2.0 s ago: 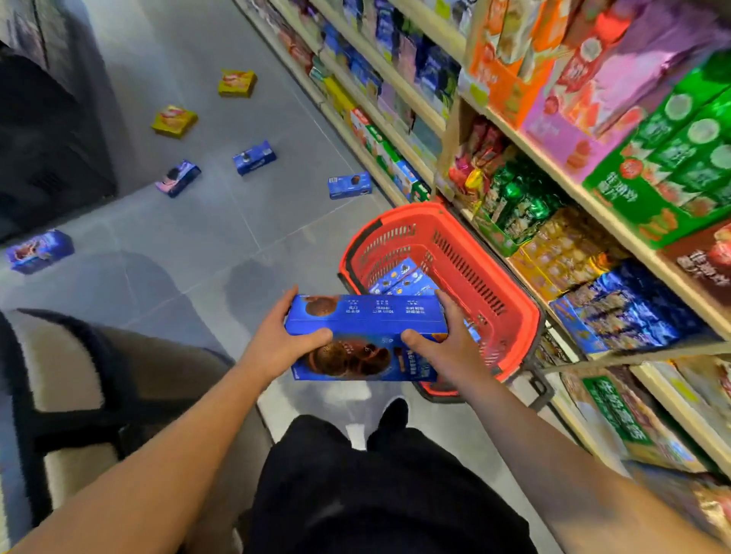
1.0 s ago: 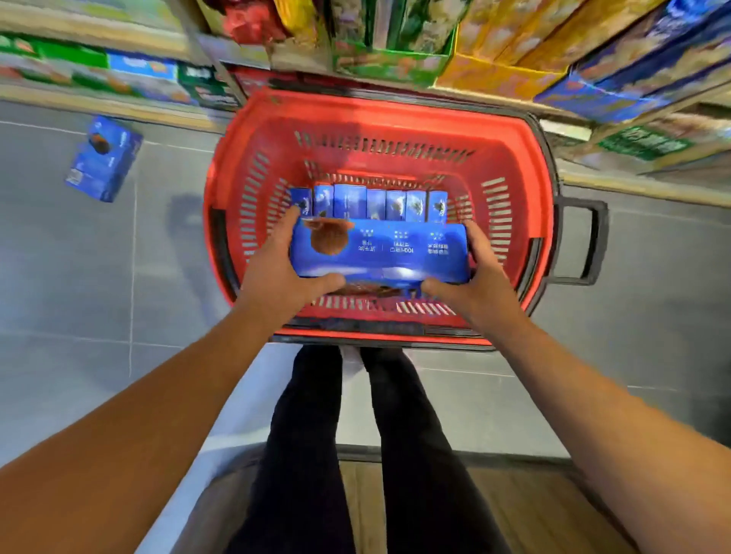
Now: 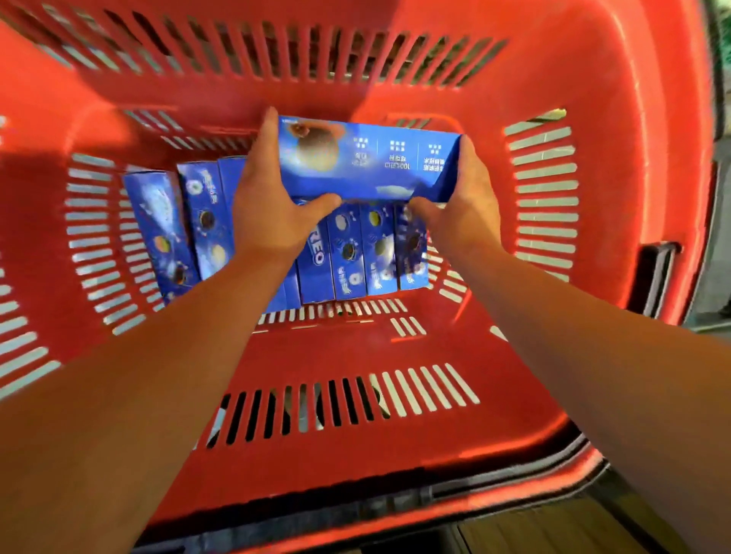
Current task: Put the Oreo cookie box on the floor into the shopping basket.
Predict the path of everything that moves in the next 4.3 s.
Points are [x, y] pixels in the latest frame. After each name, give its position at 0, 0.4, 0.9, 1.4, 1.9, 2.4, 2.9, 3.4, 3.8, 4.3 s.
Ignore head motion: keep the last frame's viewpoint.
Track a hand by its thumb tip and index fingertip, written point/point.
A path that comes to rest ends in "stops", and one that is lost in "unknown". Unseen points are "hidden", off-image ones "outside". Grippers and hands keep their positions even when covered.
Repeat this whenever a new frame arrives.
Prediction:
left hand: [336, 199]/[268, 121] [260, 333]/[199, 238] unknown
right hand: [419, 206]/[457, 139] [389, 361]/[430, 239] unknown

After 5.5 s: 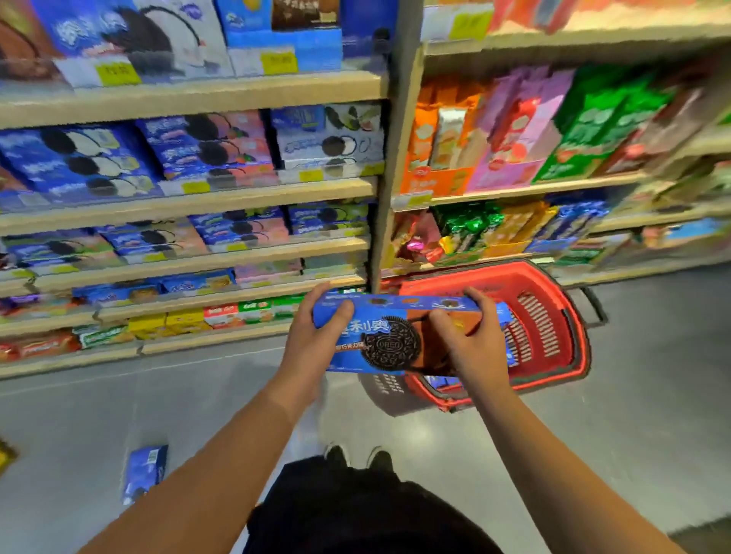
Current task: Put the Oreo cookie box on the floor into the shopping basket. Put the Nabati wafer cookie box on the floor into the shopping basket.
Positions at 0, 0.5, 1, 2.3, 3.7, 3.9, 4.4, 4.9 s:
blue and brown Oreo box: [400, 335] [523, 377] [654, 397] [498, 337] hidden hidden hidden hidden
left hand: [349, 304]/[335, 283] [495, 329]/[480, 302] [631, 358]/[592, 334] [484, 344]/[462, 337] [557, 419]/[511, 423] [553, 510]/[504, 535] outside outside
right hand: [431, 312]/[459, 290] [576, 369]/[608, 366] [698, 384]/[717, 377] [515, 338]/[518, 329] [564, 405]/[510, 365] [553, 470]/[488, 435] outside outside

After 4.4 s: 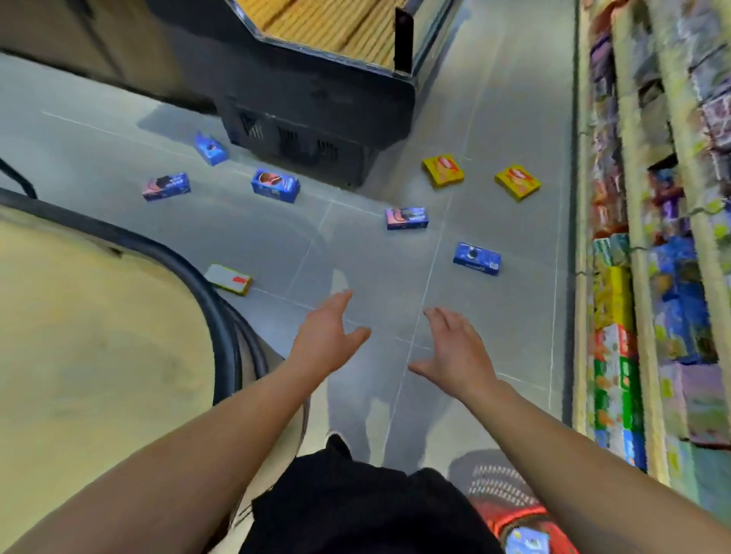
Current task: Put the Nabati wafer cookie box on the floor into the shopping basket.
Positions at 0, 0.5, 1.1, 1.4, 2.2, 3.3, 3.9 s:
long yellow Nabati wafer box: [228, 279] [228, 279] [228, 279] [228, 279] [222, 280] [194, 122] [233, 106]
left hand: [368, 325]/[348, 287] [311, 212]/[282, 200] [222, 178]/[196, 184] [192, 194]/[174, 206] [233, 284]/[230, 292] [148, 102]/[155, 106] [196, 77]/[200, 89]
right hand: [406, 361]/[428, 306] [360, 227]/[361, 190] [261, 176]/[253, 157] [222, 186]/[219, 175] [239, 282]/[238, 280] [215, 114]/[211, 110] [244, 82]/[258, 74]

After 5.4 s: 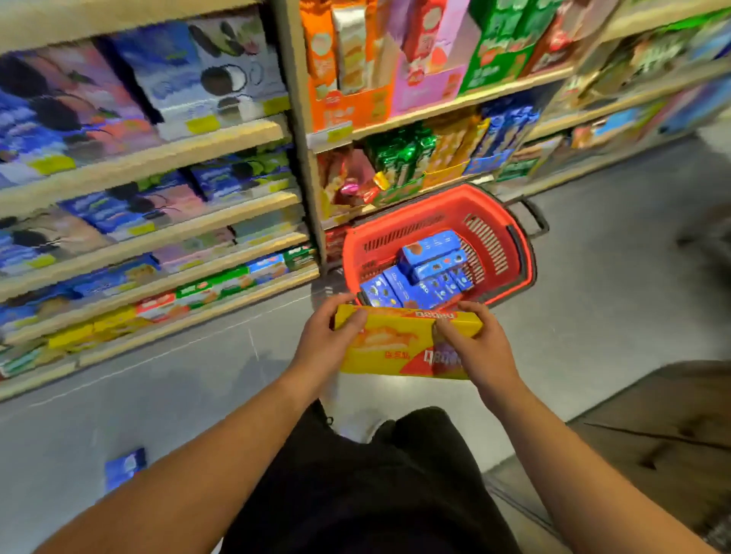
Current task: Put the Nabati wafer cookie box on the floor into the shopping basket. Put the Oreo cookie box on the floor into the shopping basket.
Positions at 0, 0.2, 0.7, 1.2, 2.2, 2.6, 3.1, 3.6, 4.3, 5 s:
long yellow Nabati wafer box: [405, 342] [462, 315] [521, 260] [464, 275] [451, 278] [456, 277] [456, 277] [456, 277] hidden hidden
left hand: [364, 311]/[363, 297] [424, 285]/[422, 278] [497, 248]/[484, 247] [448, 276]/[438, 278] [437, 289]/[420, 282] [452, 276]/[432, 269] [486, 287]/[441, 290] [410, 489]/[366, 520] outside outside
right hand: [436, 321]/[453, 305] [494, 298]/[508, 290] [534, 244]/[540, 240] [477, 268]/[480, 263] [465, 280]/[471, 259] [481, 278]/[477, 253] [490, 292]/[461, 258] [420, 423]/[359, 410] outside outside

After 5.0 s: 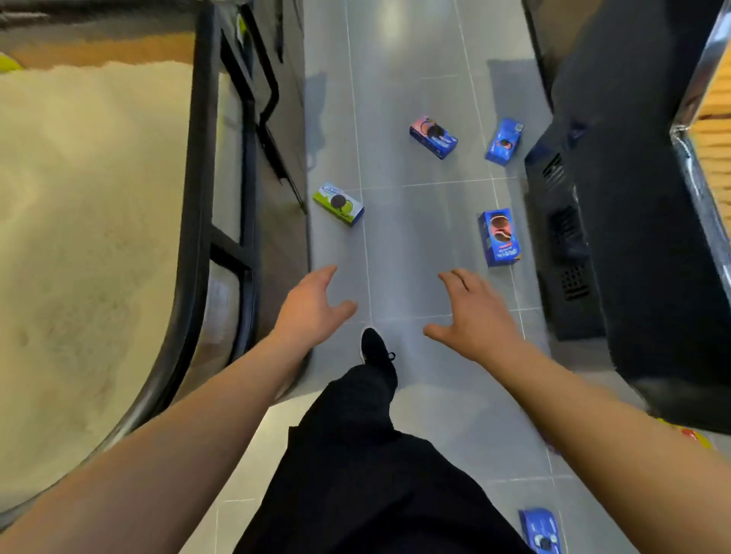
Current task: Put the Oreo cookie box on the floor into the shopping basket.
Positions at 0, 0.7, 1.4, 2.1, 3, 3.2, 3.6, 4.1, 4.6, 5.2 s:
green and blue Oreo box: [338, 203] [338, 203] [338, 203] [351, 179] [444, 40] [464, 26] [546, 39] [670, 282] outside outside
left hand: [355, 299]/[331, 261] [353, 127]/[330, 114] [354, 187]/[342, 188] [354, 190]/[350, 188] [427, 38]/[414, 16] [449, 18]/[449, 2] [529, 31]/[547, 33] [677, 255]/[723, 253] outside outside
right hand: [423, 321]/[444, 268] [391, 142]/[401, 113] [362, 188]/[368, 178] [364, 189]/[367, 195] [459, 56]/[467, 48] [475, 37]/[482, 28] [543, 60]/[583, 51] [690, 329]/[726, 399] outside outside

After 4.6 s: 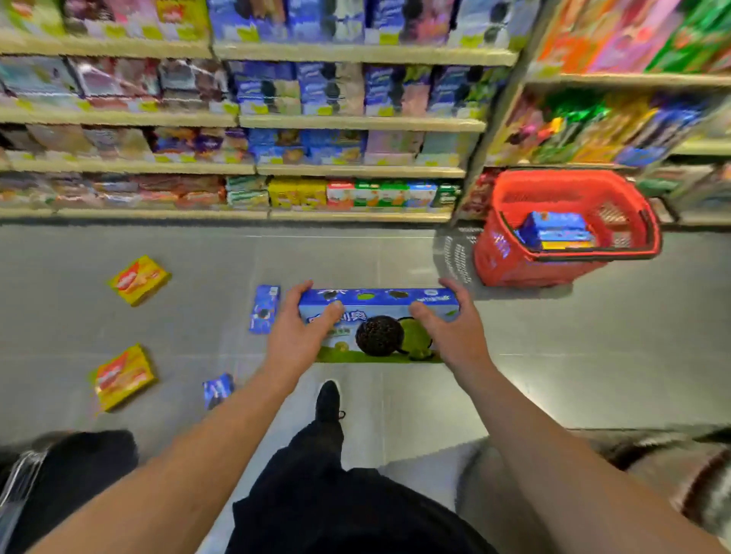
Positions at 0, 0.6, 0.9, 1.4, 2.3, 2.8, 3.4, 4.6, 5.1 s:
green and blue Oreo box: [378, 324] [566, 251] [635, 236] [654, 194] [597, 222] [577, 252] [622, 203] hidden hidden
left hand: [339, 302]/[315, 283] [557, 216]/[542, 197] [620, 208]/[609, 189] [634, 178]/[606, 178] [582, 227]/[563, 222] [565, 256]/[550, 251] [608, 204]/[587, 201] [576, 289]/[543, 316] [485, 376]/[470, 429]
right hand: [407, 302]/[432, 276] [605, 258]/[635, 272] [670, 242]/[690, 253] [686, 189]/[692, 205] [613, 228]/[614, 222] [592, 258]/[596, 251] [630, 214]/[626, 203] [577, 269]/[526, 254] [464, 334]/[406, 345]

